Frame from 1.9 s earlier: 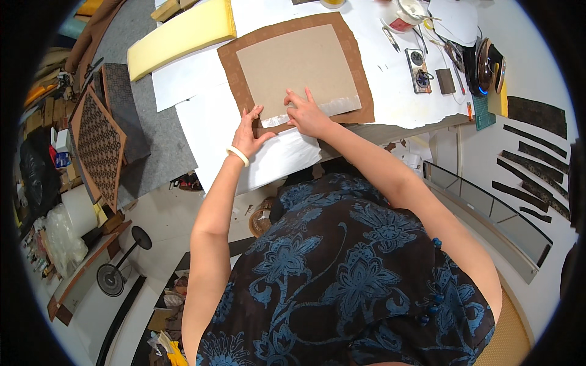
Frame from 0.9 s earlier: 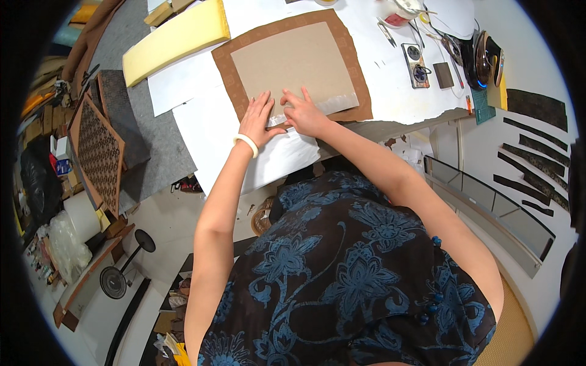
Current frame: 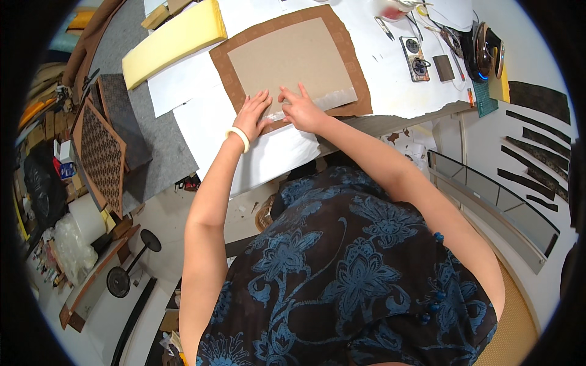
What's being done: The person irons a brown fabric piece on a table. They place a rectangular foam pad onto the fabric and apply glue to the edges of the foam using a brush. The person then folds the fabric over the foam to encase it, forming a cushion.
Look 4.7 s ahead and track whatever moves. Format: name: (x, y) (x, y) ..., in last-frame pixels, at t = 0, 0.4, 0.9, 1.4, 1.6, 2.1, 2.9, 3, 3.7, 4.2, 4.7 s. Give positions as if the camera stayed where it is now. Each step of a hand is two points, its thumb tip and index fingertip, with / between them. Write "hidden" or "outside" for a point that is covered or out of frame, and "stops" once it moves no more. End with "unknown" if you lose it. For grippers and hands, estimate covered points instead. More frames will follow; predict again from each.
left hand: (274, 127)/(271, 97) (281, 128)/(273, 92) (290, 123)/(291, 90) (293, 121)/(294, 92) (299, 120)/(295, 91) (314, 120)/(319, 74) (319, 113)/(318, 76) (325, 113)/(319, 76) (332, 104)/(329, 75) (334, 105)/(328, 76) unknown

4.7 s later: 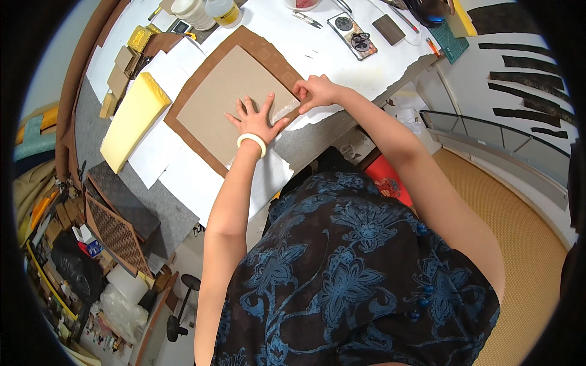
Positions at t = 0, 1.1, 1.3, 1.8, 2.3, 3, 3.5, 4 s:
brown fabric panel with beige backing board: (235, 102) (235, 102) (235, 102) (235, 102) (235, 102) (234, 103) (219, 96) (233, 101)
right hand: (299, 110)/(300, 96) (297, 114)/(297, 96) (295, 114)/(295, 93) (293, 112)/(296, 91) (297, 100)/(300, 87) (304, 47)/(301, 46) (253, 115)/(252, 110) (291, 71)/(280, 75)

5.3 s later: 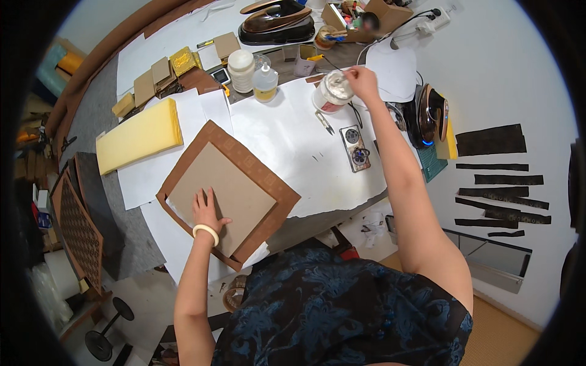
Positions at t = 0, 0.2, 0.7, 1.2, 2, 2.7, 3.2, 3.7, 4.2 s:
small glue brush: (343, 79) (360, 82) (213, 149) (213, 143) (207, 149) (215, 151) (226, 156) (350, 80) (355, 79)
right hand: (345, 73)/(349, 73) (372, 73)/(372, 80) (215, 139)/(219, 138) (209, 126)/(215, 126) (204, 141)/(206, 139) (214, 139)/(217, 140) (228, 150)/(228, 149) (355, 72)/(357, 74) (366, 71)/(365, 74)

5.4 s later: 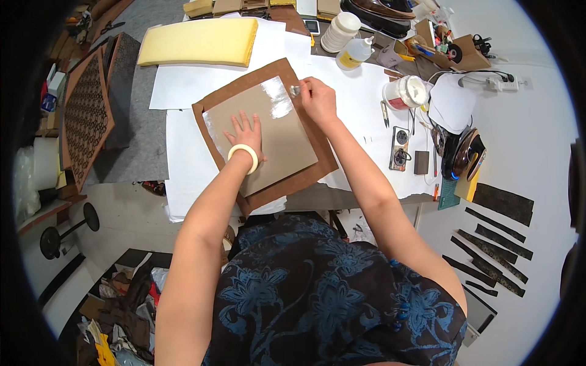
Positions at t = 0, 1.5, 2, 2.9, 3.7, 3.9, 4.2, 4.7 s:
small glue brush: (297, 90) (313, 146) (297, 128) (331, 151) (312, 148) (318, 138) (300, 141) (298, 119)
right hand: (297, 87)/(297, 88) (316, 141)/(317, 141) (306, 137)/(302, 135) (332, 154)/(333, 154) (320, 145)/(321, 146) (320, 143)/(321, 143) (312, 133)/(312, 134) (312, 106)/(311, 107)

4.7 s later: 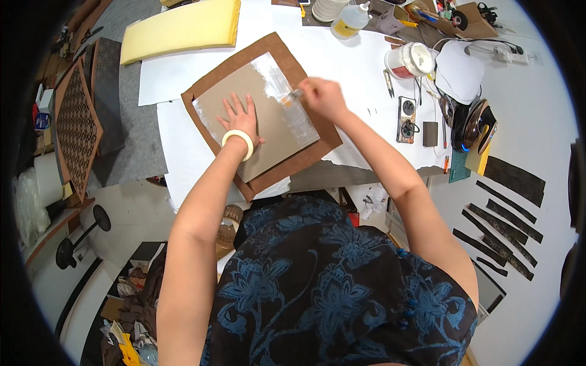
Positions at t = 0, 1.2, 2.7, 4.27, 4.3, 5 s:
small glue brush: (293, 96) (270, 65) (294, 135) (263, 61) (259, 62) (290, 118)
right hand: (306, 81)/(306, 82) (287, 75)/(282, 73) (311, 144)/(307, 142) (274, 63)/(274, 62) (270, 65)/(269, 64) (301, 105)/(300, 106)

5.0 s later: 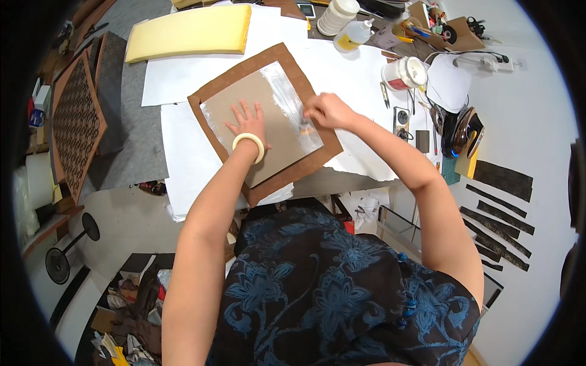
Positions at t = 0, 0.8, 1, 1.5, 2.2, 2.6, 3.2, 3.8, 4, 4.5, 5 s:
small glue brush: (305, 123) (334, 155) (415, 127) (420, 82) (426, 84) stops
right hand: (308, 113)/(308, 114) (346, 156)/(343, 155) (421, 120)/(418, 118) (426, 83)/(428, 85) (333, 111)/(333, 120) (317, 130)/(318, 132) (300, 204)/(297, 201) (308, 175)/(313, 178) (316, 165)/(323, 167) (324, 127)/(329, 118) (318, 125)/(323, 121)

